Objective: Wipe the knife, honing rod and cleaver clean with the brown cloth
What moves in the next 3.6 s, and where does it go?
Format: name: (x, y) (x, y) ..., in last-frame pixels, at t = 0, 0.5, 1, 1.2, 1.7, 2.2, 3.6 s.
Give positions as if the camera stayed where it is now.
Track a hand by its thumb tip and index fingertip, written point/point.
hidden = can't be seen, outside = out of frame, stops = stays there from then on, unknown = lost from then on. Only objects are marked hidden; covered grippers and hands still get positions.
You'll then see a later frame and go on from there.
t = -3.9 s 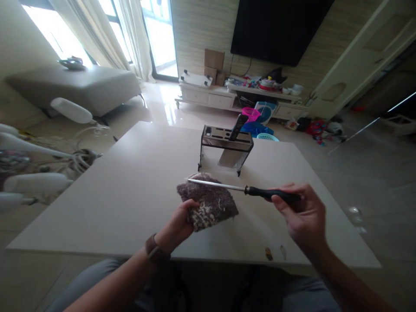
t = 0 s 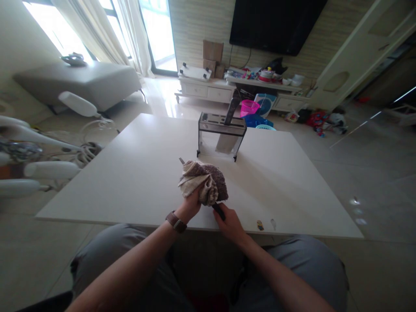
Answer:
brown cloth: hidden (192, 171) (200, 178) (203, 181) (188, 169) (206, 184) (200, 178)

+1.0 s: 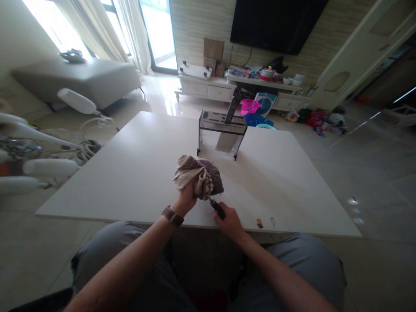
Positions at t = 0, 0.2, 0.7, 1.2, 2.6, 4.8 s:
brown cloth: (199, 176) (202, 179) (188, 167) (205, 182) (199, 176) (199, 172)
left hand: (202, 173)/(199, 171) (205, 175)/(202, 172) (190, 161)/(186, 159) (209, 179)/(205, 177) (201, 172)/(197, 170) (205, 178)/(201, 170)

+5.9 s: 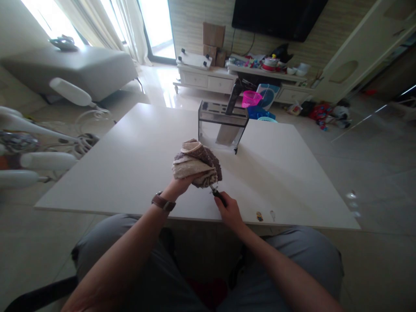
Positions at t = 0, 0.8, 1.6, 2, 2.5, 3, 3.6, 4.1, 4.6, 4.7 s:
brown cloth: (197, 163) (207, 173) (192, 161) (193, 162) (205, 173) (204, 171) (190, 159) (209, 175) (203, 169) (202, 167)
left hand: (204, 172)/(201, 163) (216, 181)/(213, 173) (200, 166)/(196, 159) (202, 168)/(198, 160) (217, 185)/(216, 174) (212, 181)/(210, 171) (200, 166)/(198, 157) (218, 189)/(217, 177) unknown

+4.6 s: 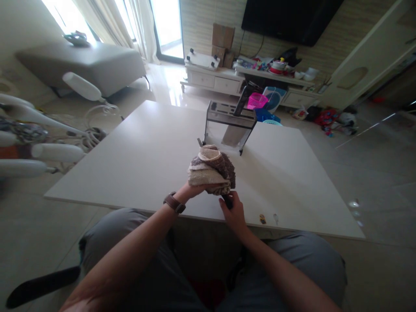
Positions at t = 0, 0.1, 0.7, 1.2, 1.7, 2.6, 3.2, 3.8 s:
brown cloth: (210, 168) (209, 167) (214, 172) (212, 170) (198, 159) (212, 172) (212, 172) (196, 157)

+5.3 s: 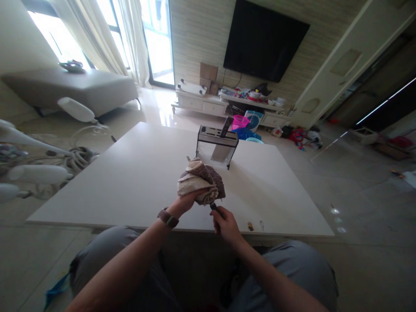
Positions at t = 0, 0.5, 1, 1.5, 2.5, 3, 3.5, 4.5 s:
brown cloth: (202, 182) (175, 167) (202, 169) (179, 150) (183, 149) (190, 156) (199, 161) (203, 166)
honing rod with black handle: (206, 193) (199, 181) (208, 177) (205, 173) (205, 168) (207, 173) (208, 173) (210, 177)
left hand: (207, 188)/(205, 181) (183, 166)/(178, 161) (212, 173)/(208, 167) (186, 151)/(184, 146) (191, 151)/(187, 147) (197, 157)/(196, 153) (205, 163)/(202, 157) (210, 168)/(208, 163)
right hand: (211, 211)/(212, 218) (210, 189)/(211, 193) (215, 188)/(212, 196) (215, 191)/(213, 193) (215, 182)/(219, 188) (214, 187)/(211, 191) stops

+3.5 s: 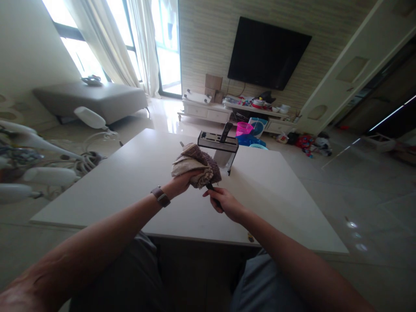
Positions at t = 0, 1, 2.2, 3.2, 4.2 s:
brown cloth: (196, 166) (199, 170) (197, 167) (168, 152) (191, 163)
honing rod with black handle: (204, 178) (206, 182) (206, 181) (202, 176) (201, 189)
left hand: (202, 167)/(200, 161) (207, 173)/(205, 167) (203, 168)/(202, 165) (171, 150)/(171, 146) (194, 162)/(197, 159)
right hand: (207, 191)/(205, 197) (208, 190)/(206, 197) (212, 186)/(210, 195) (213, 189)/(216, 195) (221, 178)/(216, 187)

